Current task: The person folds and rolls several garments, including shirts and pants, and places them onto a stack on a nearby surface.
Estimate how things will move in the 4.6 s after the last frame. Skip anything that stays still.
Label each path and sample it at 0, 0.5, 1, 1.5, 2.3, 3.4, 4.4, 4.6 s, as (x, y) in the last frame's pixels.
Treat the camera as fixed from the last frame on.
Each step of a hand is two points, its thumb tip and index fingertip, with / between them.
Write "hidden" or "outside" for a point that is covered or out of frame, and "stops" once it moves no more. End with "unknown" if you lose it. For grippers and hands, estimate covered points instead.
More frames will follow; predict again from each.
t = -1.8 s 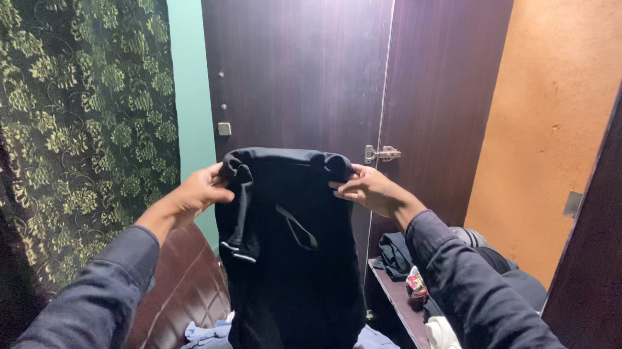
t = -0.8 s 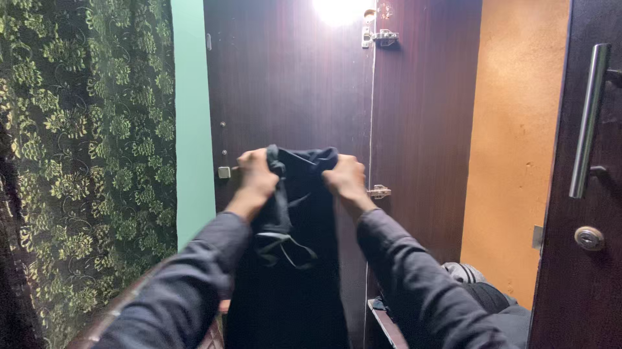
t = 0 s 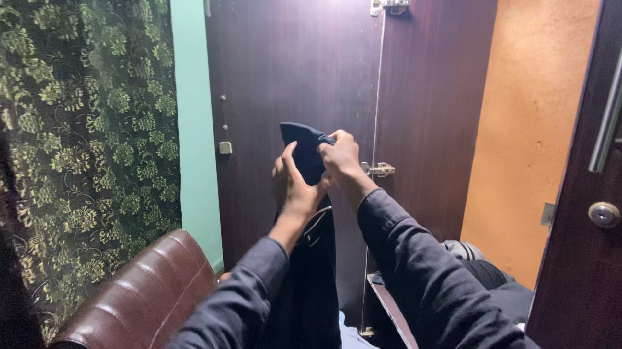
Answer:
black T-shirt: (306, 242) (360, 249) (334, 276) (308, 330) (325, 332) (333, 333) stops
left hand: (326, 181)/(300, 146) (367, 164)/(377, 174) (320, 220)/(313, 215) (282, 295)/(275, 268) (263, 291)/(269, 291) (262, 282)/(267, 276) (261, 288)/(269, 278) (270, 288)/(272, 280)
right hand: (323, 146)/(327, 141) (334, 116)/(342, 124) (306, 187)/(317, 198) (303, 263)/(319, 254) (280, 291)/(282, 297) (290, 297)/(292, 296) (298, 288)/(287, 292) (290, 305)/(297, 320)

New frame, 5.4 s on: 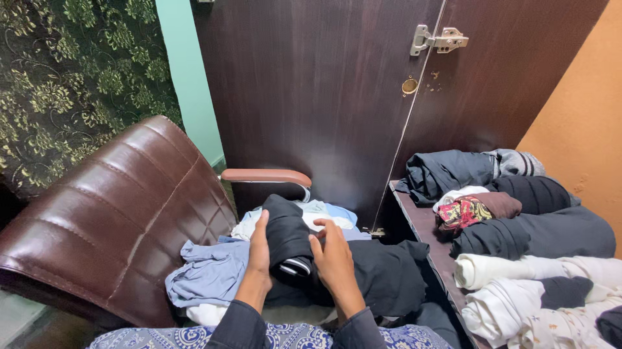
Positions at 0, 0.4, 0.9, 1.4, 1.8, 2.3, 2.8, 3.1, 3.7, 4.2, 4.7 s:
black T-shirt: (301, 257) (304, 251) (300, 244) (318, 251) (310, 239) (309, 244) (297, 240) (301, 239) (418, 221) (462, 188) (484, 187)
left hand: (261, 212)/(283, 214) (278, 217)/(286, 210) (268, 218)/(298, 219) (291, 217)/(298, 205) (279, 218)/(299, 217) (298, 215)/(292, 195) (270, 216)/(297, 215) (286, 216)/(309, 219) (428, 188)/(421, 173) (461, 172)/(463, 150) (402, 174)/(401, 173)
right hand: (310, 233)/(314, 220) (295, 241)/(320, 236) (323, 220)/(299, 229) (305, 233)/(326, 232) (336, 221)/(310, 222) (316, 229)/(309, 227) (327, 220)/(315, 232) (340, 226)/(310, 226) (460, 215)/(442, 210) (472, 177)/(485, 178) (402, 176)/(406, 174)

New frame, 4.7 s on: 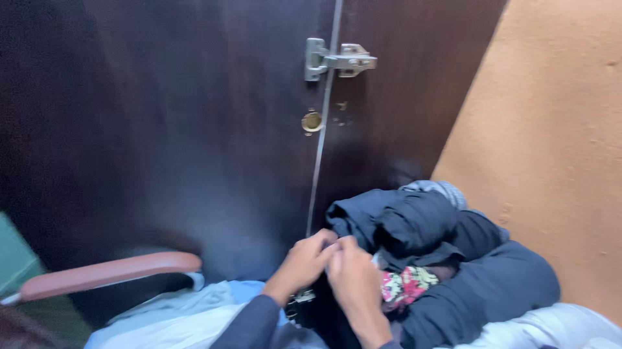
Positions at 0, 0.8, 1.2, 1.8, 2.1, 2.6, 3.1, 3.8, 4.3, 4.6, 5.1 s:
left hand: (335, 246)/(334, 241) outside outside outside outside unknown
right hand: (336, 252)/(341, 245) outside/(213, 335) outside outside outside outside outside/(355, 343) (335, 277)/(328, 279) unknown

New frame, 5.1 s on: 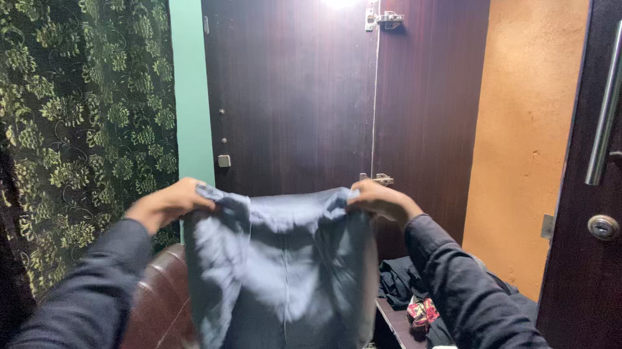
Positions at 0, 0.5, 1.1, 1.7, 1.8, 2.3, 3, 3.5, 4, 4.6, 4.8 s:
light blue-grey garment: (282, 267) (302, 264) (314, 275) (292, 309) (287, 317) (286, 335) (288, 326) (287, 324) (286, 324) (293, 326) (292, 334)
left hand: (213, 208)/(213, 203) (304, 180)/(294, 174) (296, 224)/(303, 229) (282, 283)/(282, 267) (280, 291)/(279, 274) (263, 302)/(273, 296) (267, 297)/(269, 285) (272, 298)/(273, 286) (267, 300)/(279, 289) (270, 299)/(280, 292) (269, 302)/(281, 297)
right hand: (347, 204)/(348, 205) (305, 170)/(306, 189) (312, 206)/(318, 214) (297, 291)/(302, 276) (292, 294)/(291, 283) (287, 315)/(294, 308) (289, 312)/(296, 306) (297, 303)/(294, 301) (290, 310)/(293, 304) (300, 312)/(302, 307) (298, 315)/(295, 316)

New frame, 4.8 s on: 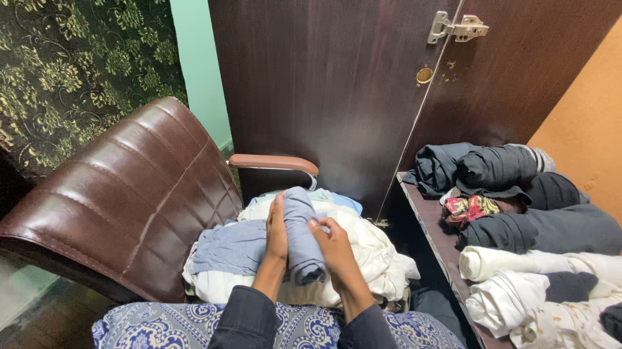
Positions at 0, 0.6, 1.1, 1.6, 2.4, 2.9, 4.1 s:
light blue-grey garment: (302, 237) (303, 227) (296, 230) (305, 223) (310, 220) (309, 227) (315, 222)
left hand: (276, 199)/(293, 193) (284, 197)/(288, 188) (280, 197)/(296, 190) (283, 190)/(286, 182) (289, 192)/(297, 185) (297, 195)/(280, 188) (289, 197)/(294, 185)
right hand: (312, 222)/(308, 221) (311, 226)/(317, 212) (316, 225)/(316, 217) (315, 219)/(307, 217) (325, 219)/(317, 217) (334, 213)/(318, 223) (337, 221)/(324, 218)

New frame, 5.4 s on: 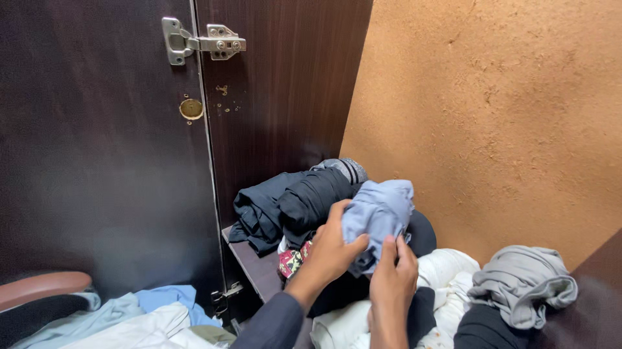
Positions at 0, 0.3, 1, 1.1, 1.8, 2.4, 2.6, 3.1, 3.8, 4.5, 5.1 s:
light blue-grey garment: (377, 221) (383, 214) (396, 229) stops
white shirt: (146, 333) (146, 333) (146, 333) (146, 333) outside outside outside (106, 334) (76, 301) outside outside
left hand: (366, 241)/(346, 205) (354, 220)/(348, 210) outside outside outside outside outside unknown
right hand: (394, 239)/(395, 237) (358, 218)/(358, 224) outside outside outside outside outside outside unknown

